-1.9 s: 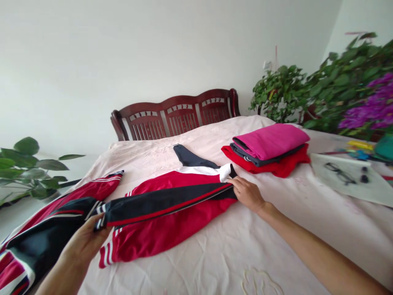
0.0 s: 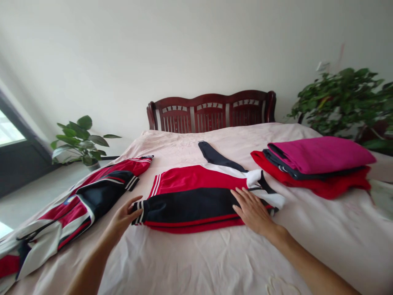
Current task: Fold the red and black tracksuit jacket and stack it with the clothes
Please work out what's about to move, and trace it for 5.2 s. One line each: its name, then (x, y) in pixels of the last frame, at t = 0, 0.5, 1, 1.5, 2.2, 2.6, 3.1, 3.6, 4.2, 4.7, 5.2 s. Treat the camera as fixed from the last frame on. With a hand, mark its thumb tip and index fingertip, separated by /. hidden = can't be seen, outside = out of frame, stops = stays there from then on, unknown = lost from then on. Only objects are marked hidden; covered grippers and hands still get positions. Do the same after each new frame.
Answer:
left hand: (146, 208)/(144, 196) (148, 204)/(151, 195) (170, 216)/(173, 203) (169, 215)/(172, 203) (161, 215)/(167, 203) (162, 215)/(168, 203) (164, 214)/(169, 203) (166, 216)/(171, 205) (164, 215)/(167, 207) (177, 173)/(179, 175) (171, 174)/(171, 178)
right hand: (235, 204)/(232, 191) (236, 207)/(233, 195) (238, 207)/(236, 195) (250, 198)/(245, 192) (278, 199)/(278, 195) (271, 215)/(258, 200) (270, 207)/(258, 200) (271, 198)/(263, 192) (250, 212)/(244, 200) (212, 165)/(210, 166) (207, 160)/(207, 162)

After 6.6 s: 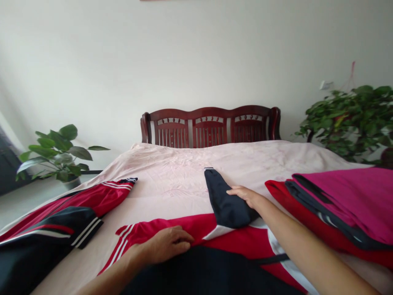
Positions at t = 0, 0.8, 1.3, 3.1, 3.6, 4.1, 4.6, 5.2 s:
red and black tracksuit jacket: (209, 247) (213, 257) (212, 260) (206, 274) (208, 280) (208, 280) (203, 280) (182, 283)
left hand: (191, 244)/(197, 241) (165, 205)/(166, 197) (144, 223)/(145, 218) unknown

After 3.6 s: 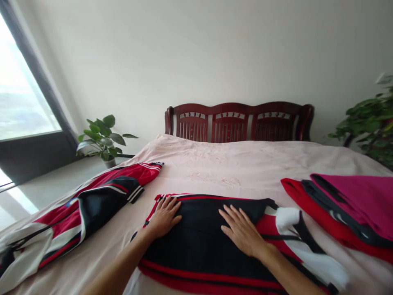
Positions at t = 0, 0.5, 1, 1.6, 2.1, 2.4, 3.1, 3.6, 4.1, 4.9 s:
red and black tracksuit jacket: (221, 239) (221, 239) (217, 239) (200, 240) (202, 239) (205, 241) (211, 239) (213, 241) stops
left hand: (181, 216)/(182, 203) (142, 220)/(144, 225) (158, 222)/(154, 223) (137, 221)/(132, 223) (136, 222)/(132, 224) (136, 222)/(132, 224) (137, 221)/(136, 223) (140, 223)/(136, 224) (150, 208)/(148, 202) (151, 200)/(148, 205)
right hand: (222, 227)/(219, 211) (203, 261)/(203, 230) (192, 286)/(193, 245) (217, 283)/(210, 255) (306, 260)/(294, 242) (306, 266)/(292, 249) (296, 266)/(284, 256) (302, 266)/(289, 253) (207, 238)/(202, 222) (206, 242)/(199, 227)

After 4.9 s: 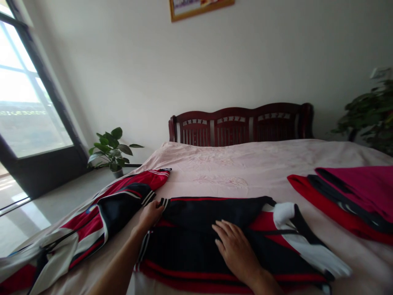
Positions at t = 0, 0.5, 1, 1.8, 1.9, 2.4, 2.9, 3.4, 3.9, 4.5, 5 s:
red and black tracksuit jacket: (226, 242) (226, 241) (231, 242) (245, 244) (247, 242) (252, 244) (251, 245) (251, 241) (252, 241) (250, 245) (229, 240)
right hand: (219, 240)/(212, 226) (220, 239)/(211, 226) (219, 239)/(212, 226) (206, 210)/(195, 201) (217, 208)/(202, 201) (226, 210)/(206, 205) unknown

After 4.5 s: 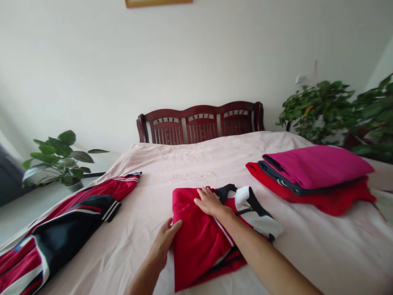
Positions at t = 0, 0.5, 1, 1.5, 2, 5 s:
red and black tracksuit jacket: (215, 231) (196, 233) (201, 234) (220, 232) (220, 232) hidden
left hand: (183, 218)/(180, 216) (172, 214)/(174, 205) (203, 207)/(197, 191) (250, 264)/(243, 231) (249, 282)/(246, 241) unknown
right hand: (194, 199)/(195, 189) (182, 203)/(184, 196) unknown

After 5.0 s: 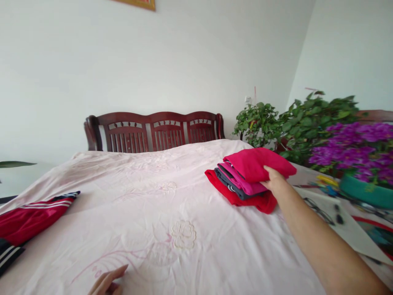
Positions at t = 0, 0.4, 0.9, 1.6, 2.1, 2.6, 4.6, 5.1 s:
red and black tracksuit jacket: hidden (251, 170) (191, 198) stops
red, black and white jacket with badge: (9, 254) (9, 254) (9, 254) (9, 254) (9, 254) outside outside (97, 252)

